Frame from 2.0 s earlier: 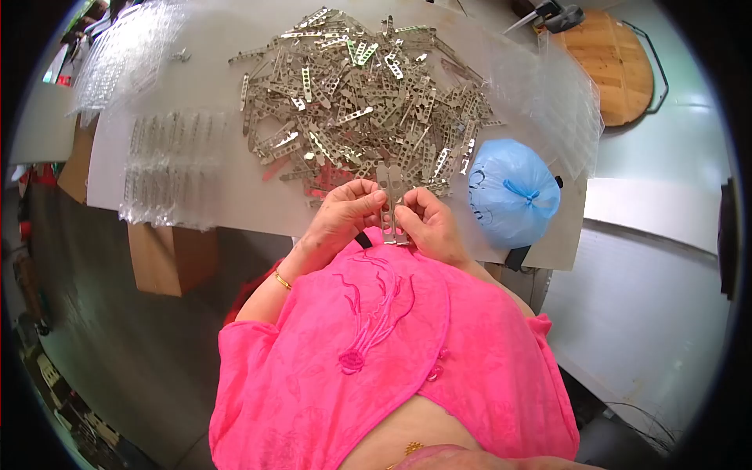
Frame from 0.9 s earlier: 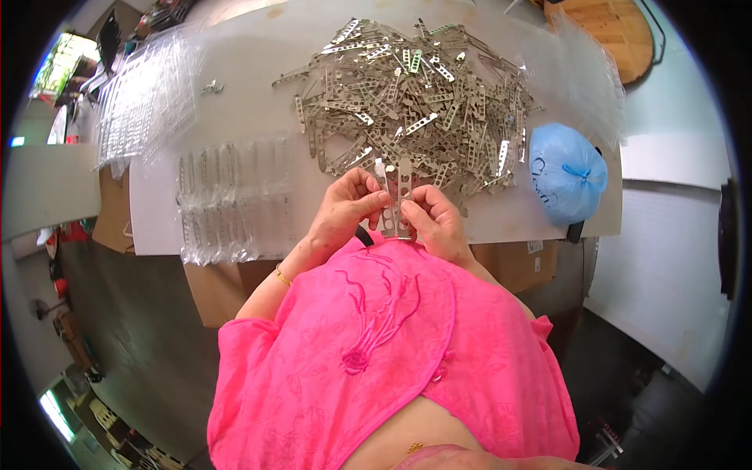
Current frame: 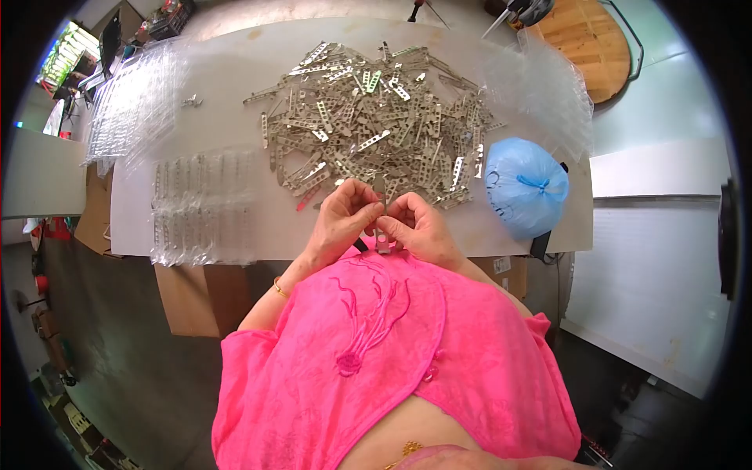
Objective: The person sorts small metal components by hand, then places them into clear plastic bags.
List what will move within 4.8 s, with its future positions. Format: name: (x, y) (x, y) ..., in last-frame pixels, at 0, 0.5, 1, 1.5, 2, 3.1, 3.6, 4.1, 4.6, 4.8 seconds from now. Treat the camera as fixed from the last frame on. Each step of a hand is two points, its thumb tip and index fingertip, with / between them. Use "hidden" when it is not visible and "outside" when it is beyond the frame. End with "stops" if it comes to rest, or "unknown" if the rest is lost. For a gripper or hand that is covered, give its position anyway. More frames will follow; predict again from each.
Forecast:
pair of perforated metal strips: (382, 215) (422, 224) (349, 195) (335, 193) (429, 199) (408, 205) (342, 205) (385, 205) (423, 210) (424, 214)
left hand: (381, 205)/(376, 201) (423, 216)/(415, 209) (346, 192)/(367, 204) (334, 195)/(340, 215) (426, 212)/(427, 217) (409, 207)/(409, 216) (349, 207)/(351, 215) (393, 209)/(394, 216) (430, 216)/(429, 221) (431, 221)/(432, 226)
right hand: (385, 219)/(390, 218) (432, 201)/(427, 192) (366, 170)/(362, 159) (354, 183)/(351, 162) (443, 196)/(440, 189) (522, 204)/(515, 207) (515, 185)/(516, 178) (519, 206)/(521, 203) (524, 181)/(524, 178) (519, 179)/(520, 175)

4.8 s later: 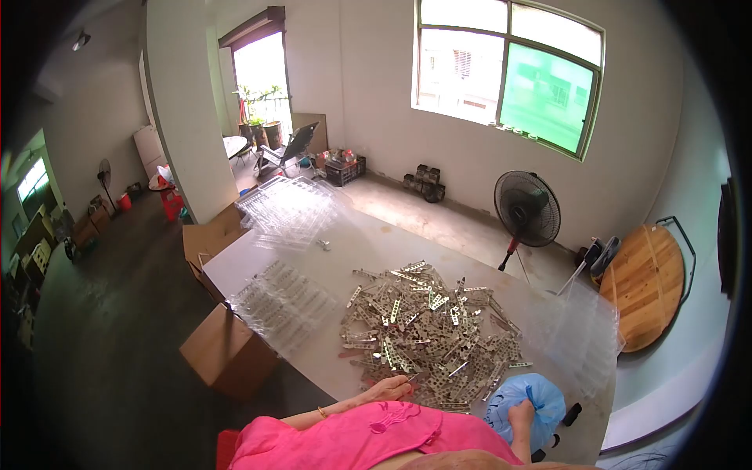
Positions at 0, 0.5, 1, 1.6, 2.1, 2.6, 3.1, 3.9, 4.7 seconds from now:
pair of perforated metal strips: (411, 381) (396, 370) (372, 350) (415, 352) (412, 341) (368, 319) (356, 315) (390, 332) (378, 323)
small clear plastic bag: hidden hidden (518, 420) (503, 372) (431, 359) (394, 338) (377, 337) (414, 360) (381, 347)
left hand: (413, 386)/(413, 392) (398, 371)/(396, 379) (374, 355)/(371, 363) (420, 357)/(416, 364) (419, 346)/(417, 351) (377, 320)/(373, 324) (361, 320)/(357, 324) (392, 342)/(391, 346) (374, 332)/(375, 332)
right hand: (518, 406)/(522, 404) (512, 411)/(519, 409) (516, 416)/(521, 419) (513, 390)/(514, 386) (449, 375)/(448, 371) (409, 357)/(419, 348) (403, 347)/(399, 358) (462, 376)/(463, 367) (391, 358)/(393, 356)

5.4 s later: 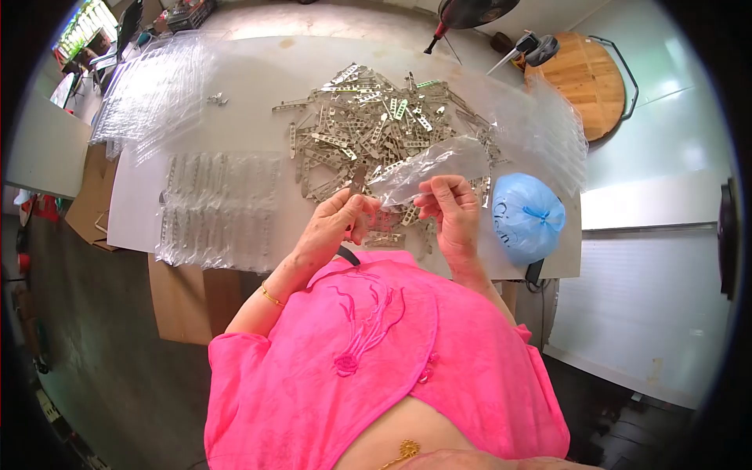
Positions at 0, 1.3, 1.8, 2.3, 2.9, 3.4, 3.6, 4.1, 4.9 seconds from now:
pair of perforated metal strips: (355, 190) (403, 181) (362, 175) (353, 174) (393, 179) (429, 200) (426, 208) (407, 205) (382, 190)
small clear plastic bag: (425, 172) (458, 189) (418, 192) (413, 181) (458, 170) (473, 170) (468, 176) (429, 177) (398, 162)
left hand: (361, 196)/(373, 211) (411, 192)/(417, 196) (371, 187)/(379, 196) (359, 178)/(370, 185) (401, 183)/(412, 189) (438, 208)/(440, 207) (436, 212)/(432, 202) (414, 223)/(415, 214) (386, 197)/(383, 190)
right hand: (442, 182)/(437, 183) (492, 176)/(492, 183) (467, 180)/(462, 185) (437, 194)/(428, 175) (462, 179)/(457, 179) (481, 175)/(476, 177) (473, 179)/(469, 183) (406, 214)/(402, 214) (401, 195)/(393, 192)

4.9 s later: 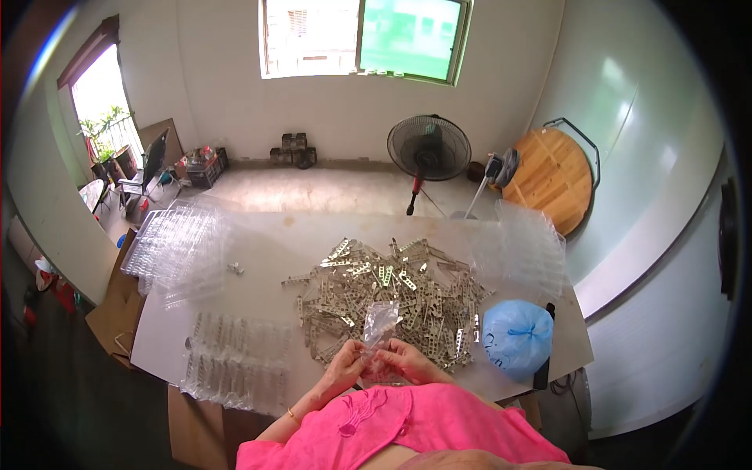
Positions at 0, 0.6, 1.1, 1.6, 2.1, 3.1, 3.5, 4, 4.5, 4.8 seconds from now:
pair of perforated metal strips: (368, 350) (417, 353) (439, 362) (446, 356) (434, 361) (404, 369) (447, 373) (432, 404) (353, 408) (319, 407)
small clear plastic bag: (377, 328) (421, 334) (441, 346) (445, 349) (435, 354) (401, 369) (443, 382) (433, 406) (355, 412) (321, 409)
left hand: (371, 355)/(369, 350) (418, 356)/(419, 349) (440, 365)/(435, 357) (445, 363)/(444, 360) (434, 366)/(431, 364) (377, 385)/(375, 382) (406, 397)/(403, 394) (430, 417)/(427, 414) (350, 418)/(352, 415) (317, 416)/(317, 413)
right hand: (381, 353)/(377, 351) (429, 357)/(425, 353) (447, 363)/(440, 358) (454, 348)/(445, 346) (438, 360)/(431, 357) (412, 365)/(410, 364) (454, 371)/(454, 369) (438, 409)/(434, 404) (355, 411)/(355, 409) (323, 410)/(324, 407)

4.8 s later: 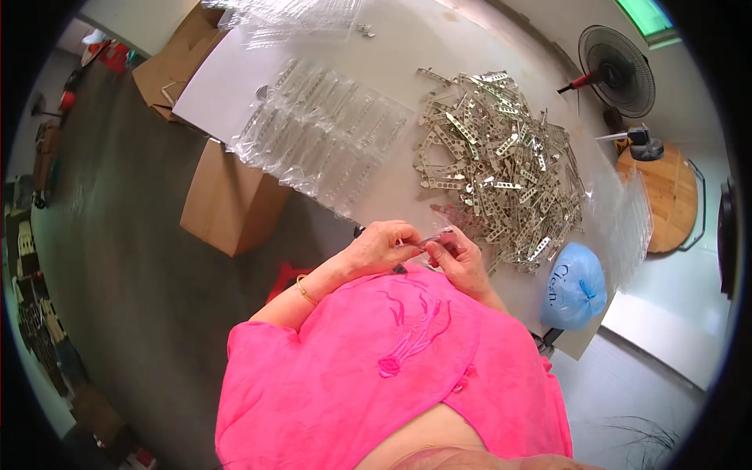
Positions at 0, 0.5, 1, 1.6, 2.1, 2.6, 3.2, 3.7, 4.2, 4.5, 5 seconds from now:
pair of perforated metal strips: (428, 241) (400, 189) (352, 91) (367, 114) stops
small clear plastic bag: (428, 244) (400, 189) (352, 91) (367, 114) stops
left hand: (418, 251)/(418, 246) (387, 204)/(390, 203) (348, 100)/(345, 100) (359, 116)/(359, 115) (357, 121)/(360, 116) (412, 194)/(408, 191) (415, 296)/(413, 292) (397, 309)/(389, 308) (377, 277)/(372, 271) (354, 261)/(344, 255) (342, 261)/(336, 258)
right hand: (432, 248)/(433, 243) (453, 249)/(453, 237) (467, 257)/(463, 251) (462, 250)/(459, 246) (458, 254)/(455, 249) (497, 279)/(497, 280) (583, 388)/(598, 383) (574, 465)/(582, 455) (568, 439)/(592, 420) (540, 422)/(560, 414) (650, 353)/(663, 341)

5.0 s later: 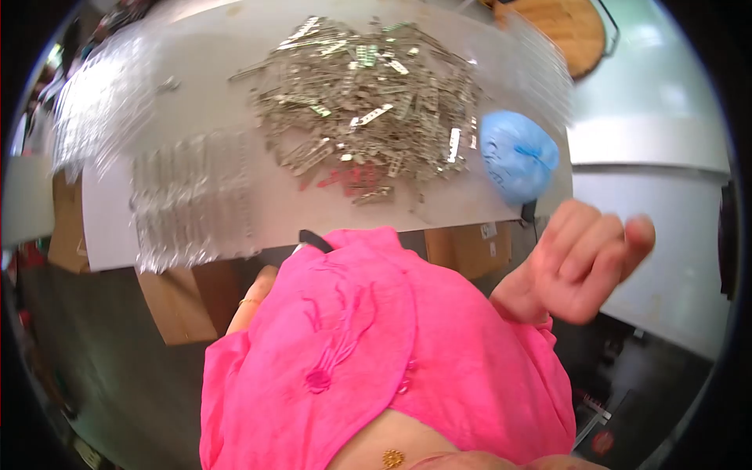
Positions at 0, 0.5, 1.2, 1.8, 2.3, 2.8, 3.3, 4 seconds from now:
perforated metal strip: hidden hidden hidden (414, 105) (399, 168) (428, 165) (457, 164) (436, 176)
left hand: (289, 283)/(284, 284) (319, 268)/(313, 269) (349, 307)/(346, 314) (320, 253)/(314, 256) (379, 186)/(385, 186) (395, 180)/(401, 176) (431, 170)/(437, 169) (395, 174)/(404, 173)
right hand: (622, 245)/(637, 220) (546, 143)/(542, 141) (417, 118)/(403, 114) (424, 93)/(424, 86) (418, 158)/(415, 143) (453, 170)/(447, 147) (481, 158)/(473, 153) (470, 189)/(463, 173)

